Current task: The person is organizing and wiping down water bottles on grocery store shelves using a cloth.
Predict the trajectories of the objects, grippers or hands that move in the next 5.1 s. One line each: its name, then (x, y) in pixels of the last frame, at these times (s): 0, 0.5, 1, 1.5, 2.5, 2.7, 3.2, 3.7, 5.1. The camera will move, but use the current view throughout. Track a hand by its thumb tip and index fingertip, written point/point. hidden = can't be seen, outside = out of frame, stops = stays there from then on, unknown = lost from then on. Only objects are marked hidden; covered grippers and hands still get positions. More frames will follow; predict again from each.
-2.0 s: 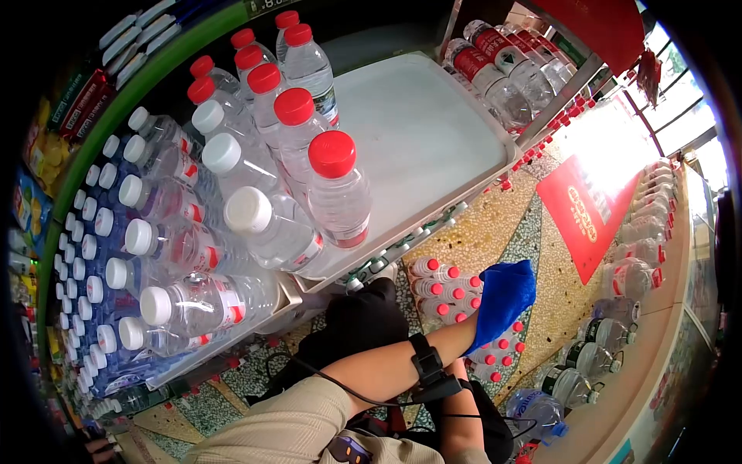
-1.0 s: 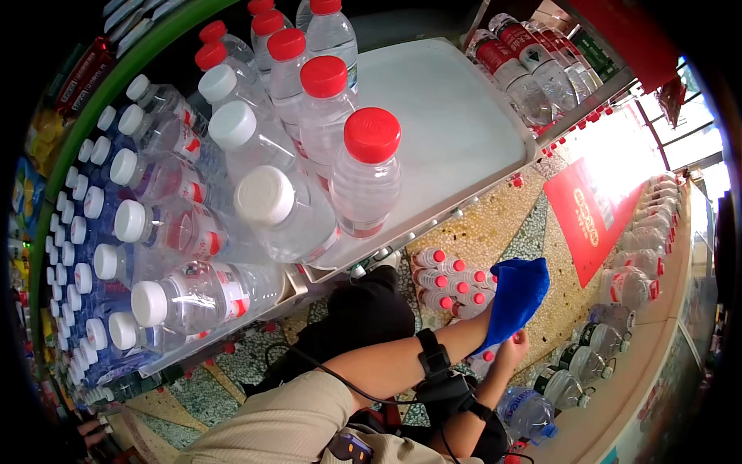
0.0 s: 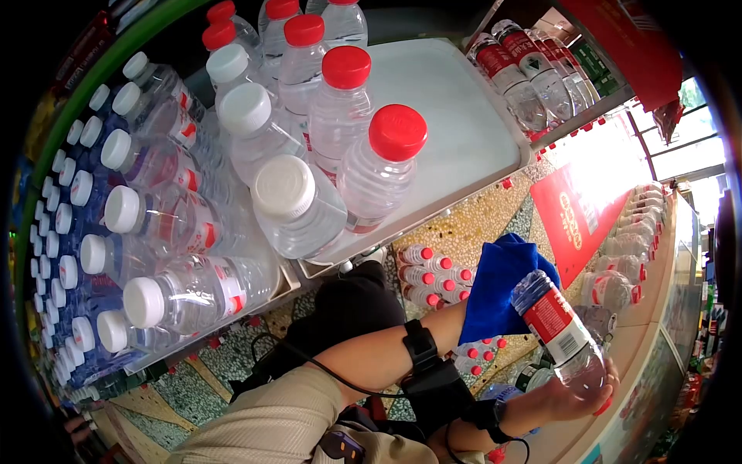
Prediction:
blue cloth: (501, 284) (500, 291) (496, 268) (496, 280) (505, 278) (500, 276) (503, 284) (499, 280) (505, 269)
red-capped water bottle: (559, 334) (561, 337) (490, 336) (537, 134) (369, 48) stops
left hand: (547, 309)/(552, 283) (535, 259)/(552, 290) (525, 258)/(534, 269) (515, 248)/(518, 277) (533, 261)/(527, 276) (526, 251)/(521, 269) (529, 271)/(521, 281) (522, 268)/(514, 280) (527, 268)/(527, 275)
right hand: (606, 391)/(617, 371) (588, 362)/(604, 334) (449, 341)/(475, 331) (641, 111)/(612, 84) (360, 9)/(369, 28) (448, 2)/(433, 10) (503, 320)/(512, 317) (424, 322)/(438, 313) (597, 357)/(606, 353)

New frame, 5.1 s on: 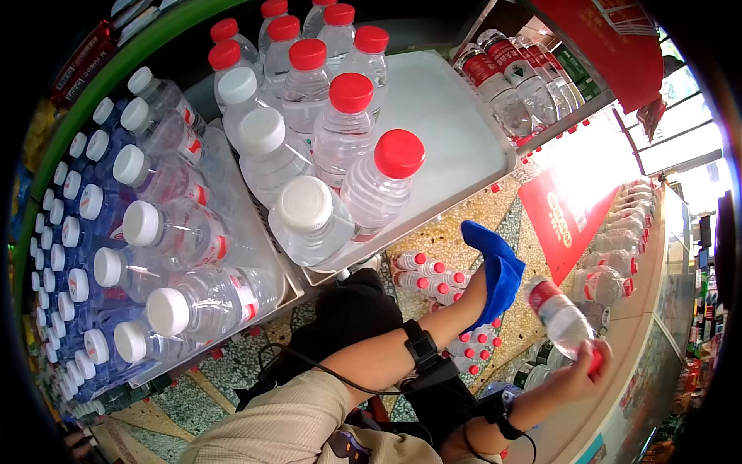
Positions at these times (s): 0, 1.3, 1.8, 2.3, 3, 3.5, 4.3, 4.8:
blue cloth: (496, 269) (490, 288) (507, 312) (502, 320) (509, 286) (501, 291) stops
red-capped water bottle: (563, 322) (574, 279) (421, 98) (401, 114) (405, 123) stops
left hand: (517, 267)/(517, 274) (515, 260)/(517, 280) (520, 293)/(520, 292) (516, 289)/(522, 287) (519, 287)/(520, 290) (506, 298)/(508, 290) (504, 288)/(509, 285) (512, 296)/(512, 294)
right hand: (588, 345)/(597, 341) (649, 322)/(647, 276) (432, 53)/(421, 52) (392, 85)/(386, 74) (611, 275)/(604, 260) (438, 322)/(445, 317) (443, 317)/(447, 314) (489, 302)/(493, 300)

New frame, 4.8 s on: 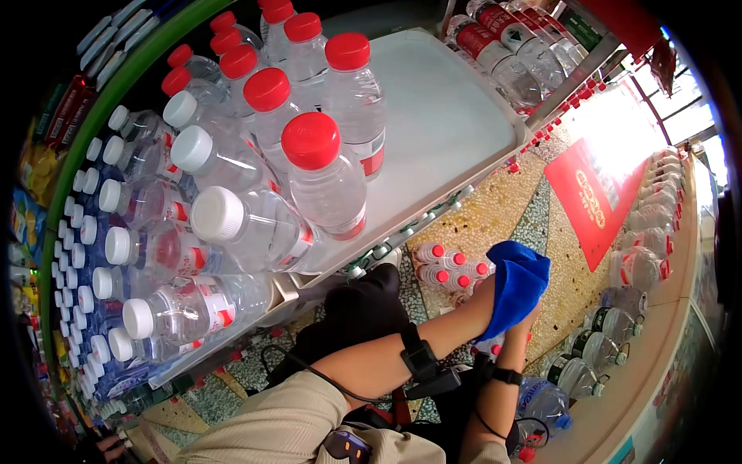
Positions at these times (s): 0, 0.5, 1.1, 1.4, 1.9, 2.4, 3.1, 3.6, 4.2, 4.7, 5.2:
blue cloth: (516, 284) (501, 290) (497, 271) (503, 277) (515, 287) (534, 259) (498, 264) (492, 271) (506, 284) (497, 286) (486, 266)
red-capped water bottle: hidden (575, 318) (504, 339) (551, 348) (584, 221) (410, 155) (398, 161) stops
red-capped water bottle: hidden hidden hidden hidden hidden hidden hidden (483, 329) (560, 345) (563, 333) (571, 217)
left hand: (530, 291)/(531, 288) (551, 279)/(561, 271) (526, 241)/(542, 263) (537, 262)/(535, 269) (533, 289)/(531, 296) (530, 290)/(529, 297) (532, 250)/(526, 252) (529, 274)/(526, 265) (541, 283)/(544, 267) (545, 281)/(550, 278) (506, 218)/(524, 255)
right hand: (511, 295)/(516, 293) (633, 366)/(639, 350) (457, 374)/(485, 363) (554, 392)/(582, 352) (684, 255)/(666, 195) (368, 115)/(381, 113) (549, 316)/(556, 312) (482, 328)/(494, 327) (595, 371)/(604, 366) (612, 368)/(618, 338) (603, 198)/(606, 169)

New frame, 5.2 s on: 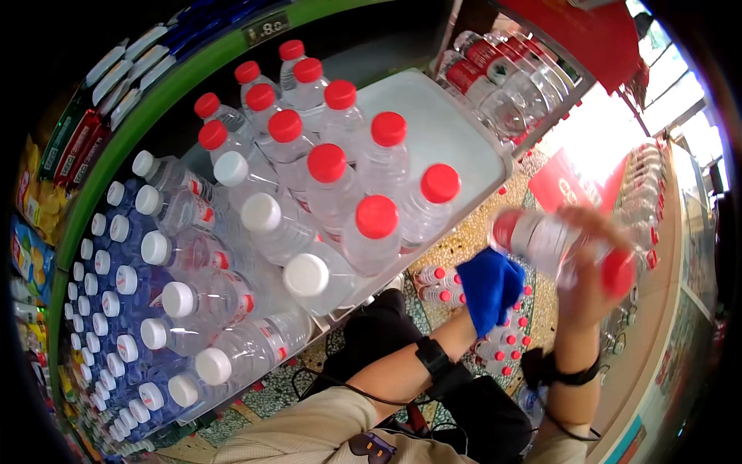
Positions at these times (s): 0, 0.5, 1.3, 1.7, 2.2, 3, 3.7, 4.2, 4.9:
blue cloth: (490, 287) (499, 291) (491, 286) (505, 293) (506, 295) (514, 310) (511, 307) (505, 290) (505, 290)
red-capped water bottle: (554, 246) (382, 67) (352, 69) (338, 71) stops
red-capped water bottle: hidden hidden hidden hidden (494, 352) (569, 334) (595, 194) (381, 84) (355, 78)
left hand: (503, 247)/(520, 275) (513, 259)/(514, 287) (502, 246)/(511, 285) (516, 256)/(531, 284) (533, 278)/(519, 280) (554, 328)/(555, 299) (541, 291)/(537, 296) (523, 256)/(520, 284) (522, 254)/(525, 285)
right hand: (573, 243)/(576, 222) (359, 46)/(365, 46) (510, 61)/(486, 59) (517, 339)/(526, 335) (501, 352)/(508, 347) (597, 351)/(610, 340) (645, 180)/(631, 161) (358, 63)/(367, 65) (586, 174)/(574, 168)

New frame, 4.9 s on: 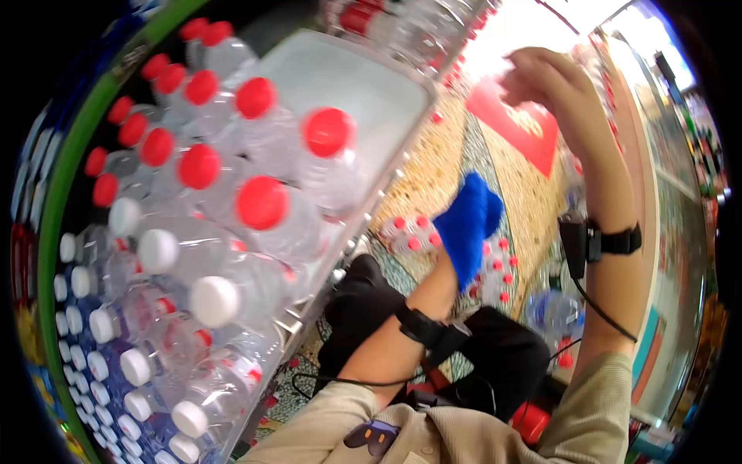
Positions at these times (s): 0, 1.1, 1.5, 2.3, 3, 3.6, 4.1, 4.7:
blue cloth: (468, 223) (495, 235) (487, 245) (494, 248) (475, 225) (470, 226) (486, 229) (476, 234)
red-capped water bottle: hidden (560, 294) (549, 270) (483, 71) (273, 67) (268, 74) stops
red-capped water bottle: hidden hidden hidden hidden hidden hidden (488, 279) (568, 261)
left hand: (475, 178)/(489, 211) (520, 238)/(523, 215) (522, 214)/(537, 231) (506, 206)/(520, 235) (495, 195)/(491, 216) (477, 185)/(499, 208) (489, 189)/(508, 207) (516, 230)/(506, 208)
right hand: (519, 67)/(503, 65) (596, 313)/(604, 301) (602, 292)/(601, 266) (537, 49)/(516, 23) (230, 50)/(245, 22) (524, 253)/(530, 247) (499, 277)/(506, 272) (617, 288)/(621, 272)

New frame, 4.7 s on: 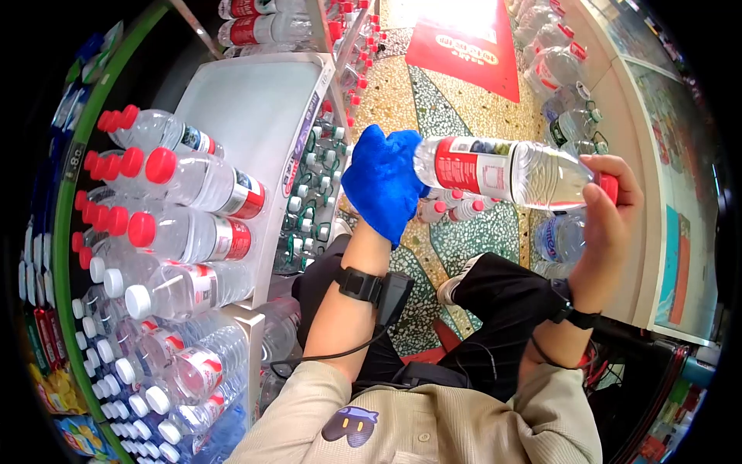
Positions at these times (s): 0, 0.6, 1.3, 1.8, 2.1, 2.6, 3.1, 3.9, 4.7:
blue cloth: (384, 180) (364, 171) (379, 193) (373, 186) (356, 174) (384, 170) (398, 173) (381, 166) (405, 181)
red-capped water bottle: (510, 172) (390, 220) (188, 108) (192, 115) (191, 119) (189, 125) stops
red-capped water bottle: hidden hidden hidden hidden hidden (469, 209) (534, 189) (411, 227) (279, 104)
left hand: (428, 159)/(411, 140) (369, 137)/(400, 154) (373, 139)/(385, 154) (357, 135)/(374, 150) (338, 135)/(369, 149) (370, 128)/(406, 142) (394, 129)/(415, 141) (392, 125)/(439, 158) (438, 171)/(455, 151)
right hand: (579, 183)/(579, 160) (353, 298)/(333, 284) (154, 103)/(155, 98) (158, 103)/(158, 94) (417, 54)/(418, 53) (463, 209)/(473, 201) (572, 194)/(575, 172) (351, 315)/(340, 308) (215, 79)/(212, 83)

